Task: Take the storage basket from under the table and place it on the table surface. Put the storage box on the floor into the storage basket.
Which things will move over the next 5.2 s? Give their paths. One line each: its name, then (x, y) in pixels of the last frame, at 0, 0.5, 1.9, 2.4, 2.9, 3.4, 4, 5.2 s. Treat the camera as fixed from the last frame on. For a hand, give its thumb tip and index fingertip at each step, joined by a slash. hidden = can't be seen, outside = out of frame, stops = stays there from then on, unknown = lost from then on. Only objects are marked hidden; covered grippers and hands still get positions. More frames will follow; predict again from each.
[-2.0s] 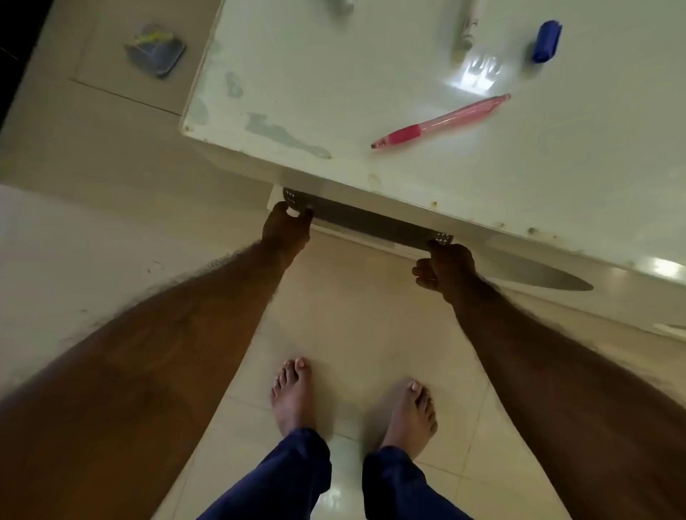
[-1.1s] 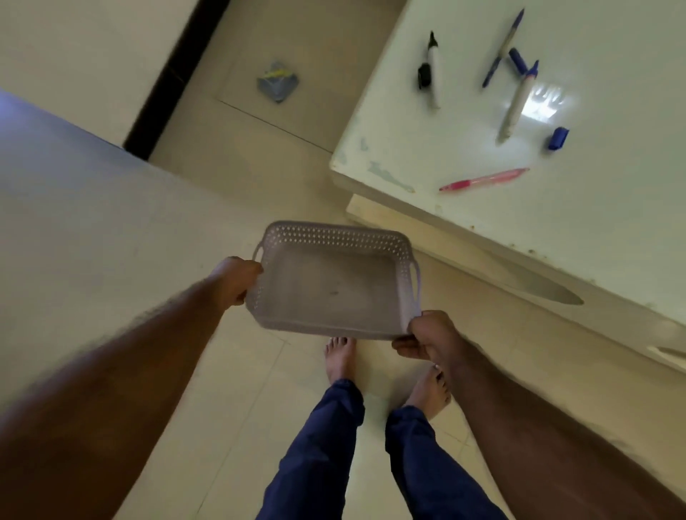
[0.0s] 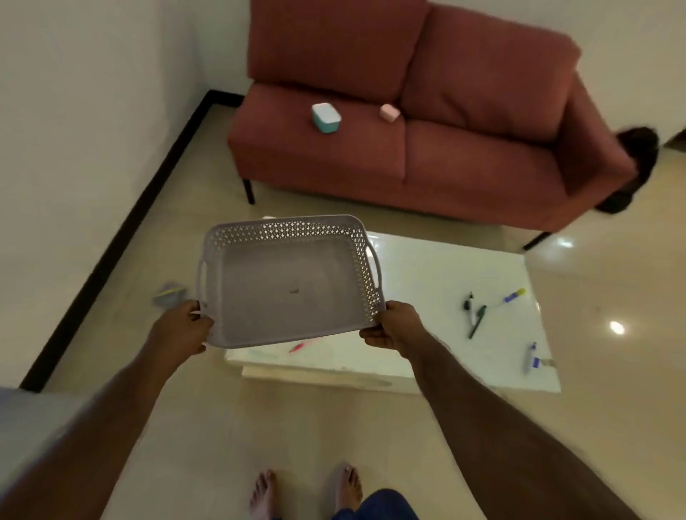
gray perforated storage basket: (290, 283) (397, 267) (400, 273) stops
left hand: (209, 320)/(210, 313) (341, 292)/(344, 285) (363, 285)/(356, 284) (359, 301)/(349, 297) (336, 338)/(318, 338) (232, 330)/(200, 306) (37, 373)/(7, 353) (73, 221)/(61, 221)
right hand: (374, 316)/(367, 316) (470, 306)/(463, 303) (448, 297)/(443, 299) (419, 314)/(418, 319) (381, 315)/(382, 315) (289, 306)/(299, 284) (107, 323)/(138, 294) (100, 216)/(126, 215)

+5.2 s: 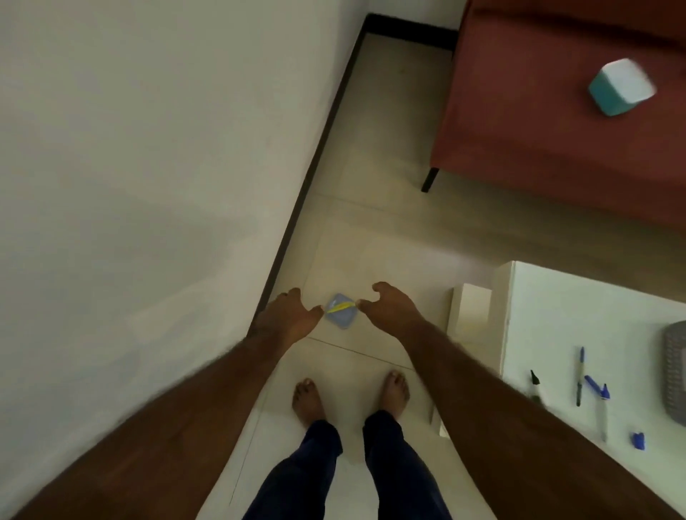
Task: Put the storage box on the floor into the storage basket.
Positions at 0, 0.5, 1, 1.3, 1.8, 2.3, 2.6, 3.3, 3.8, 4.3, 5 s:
square box with blue-gray lid: (341, 310) (341, 310) (342, 310) (344, 300) (401, 253) (634, 160) outside outside outside outside outside
left hand: (323, 306)/(295, 290) (330, 307)/(314, 304) (337, 307)/(327, 312) (334, 298)/(329, 304) (387, 253)/(379, 256) (626, 84)/(595, 147) outside outside outside outside outside
right hand: (357, 302)/(375, 288) (355, 312)/(361, 311) (345, 308)/(355, 305) (353, 300)/(360, 294) (418, 257)/(424, 244) (681, 186)/outside outside outside outside outside outside

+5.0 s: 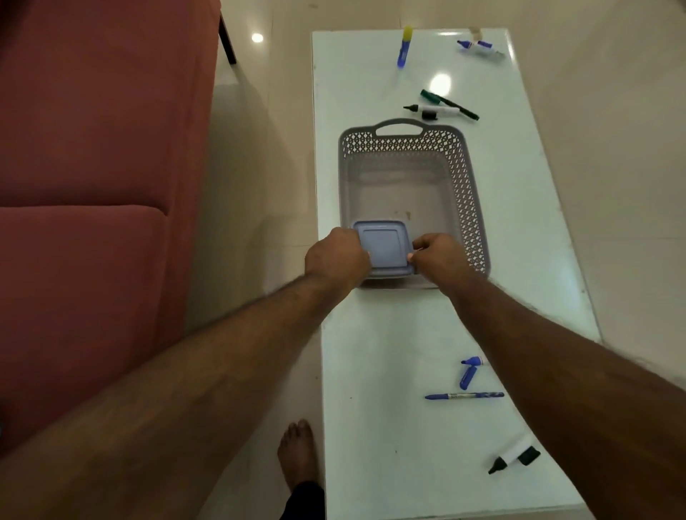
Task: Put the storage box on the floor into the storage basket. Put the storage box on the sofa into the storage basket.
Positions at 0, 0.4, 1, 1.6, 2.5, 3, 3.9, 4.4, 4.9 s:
teal box with white lid: outside outside outside outside outside (198, 313) (399, 189) (379, 206) (379, 203)
left hand: (358, 251)/(351, 244) (362, 265)/(360, 263) (241, 323)/(229, 317) outside outside (119, 288)/(134, 297) (353, 253)/(342, 235) (345, 255)/(341, 231) (338, 253)/(325, 238)
right hand: (409, 261)/(410, 255) (403, 268)/(412, 255) (342, 282)/(345, 274) (0, 473)/(3, 474) outside (187, 349)/(218, 317) (417, 175)/(416, 171) (403, 186)/(398, 178) (404, 189)/(420, 174)

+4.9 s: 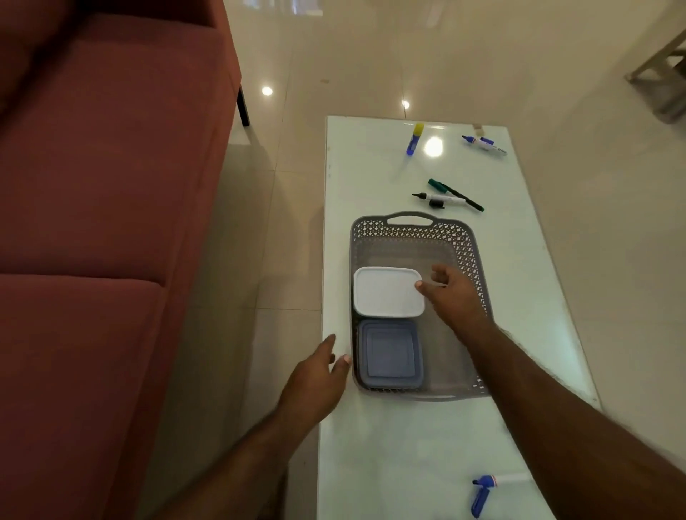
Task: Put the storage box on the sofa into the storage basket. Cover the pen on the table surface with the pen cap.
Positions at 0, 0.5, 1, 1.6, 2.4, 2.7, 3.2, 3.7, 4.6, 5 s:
small pink box: outside outside outside outside (407, 315) (427, 286) (387, 242) (369, 253) stops
left hand: (347, 353)/(332, 331) (109, 434)/(91, 412) outside outside (398, 343)/(402, 273) (423, 319)/(400, 244) (356, 306)/(358, 288) (353, 308)/(347, 283) outside/(492, 459) unknown
right hand: (416, 285)/(431, 269) (259, 348)/(261, 326) (45, 415)/(47, 389) (87, 363)/(108, 337) (438, 314)/(428, 301) (447, 286)/(449, 276) (397, 221)/(391, 218) (376, 251)/(383, 235) outside/(622, 514) unknown

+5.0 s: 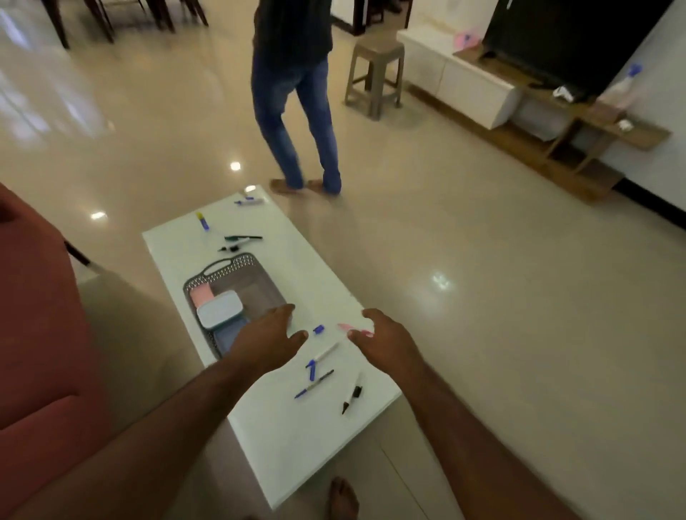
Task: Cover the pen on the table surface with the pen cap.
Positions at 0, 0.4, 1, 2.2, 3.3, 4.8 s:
left hand: (305, 330)/(289, 304) (333, 332)/(317, 297) (478, 320)/(453, 286) (458, 170)/(429, 161) (348, 142)/(320, 148) (260, 170)/(247, 187)
right hand: (349, 333)/(363, 314) (393, 355)/(415, 328) (555, 338)/(563, 320) (496, 149)/(486, 137) (377, 105)/(357, 99) (256, 151)/(249, 152)

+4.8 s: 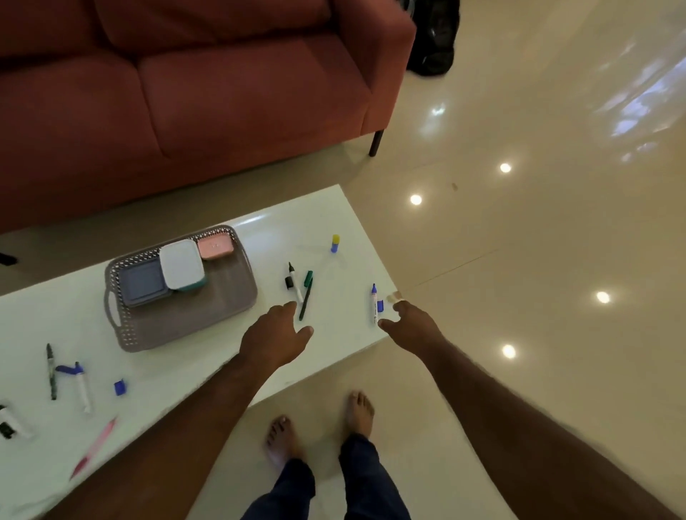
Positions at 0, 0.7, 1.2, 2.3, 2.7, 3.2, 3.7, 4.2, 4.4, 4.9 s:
white marker with blue tip: (374, 305) (374, 305) (353, 301) (309, 296) (307, 299) (297, 302) (280, 323) (274, 338) (317, 323) (338, 303)
blue marker cap: (381, 306) (379, 304) (363, 310) (331, 275) (319, 284) (306, 287) (280, 304) (270, 318) (313, 295) (329, 285)
left hand: (310, 324)/(291, 301) (344, 310)/(330, 298) (357, 297)/(348, 304) (311, 296)/(308, 291) (308, 297)/(305, 292) (296, 300)/(301, 299) (280, 321)/(278, 318) (263, 345)/(261, 341) (263, 362)/(260, 358) (291, 356)/(288, 352)
right hand: (380, 320)/(395, 308) (372, 305)/(381, 302) (353, 309)/(357, 307) (334, 275)/(331, 263) (323, 283)/(318, 274) (308, 284)/(305, 273) (275, 313)/(272, 304) (262, 325)/(261, 324) (304, 298)/(305, 301) (319, 291)/(333, 288)

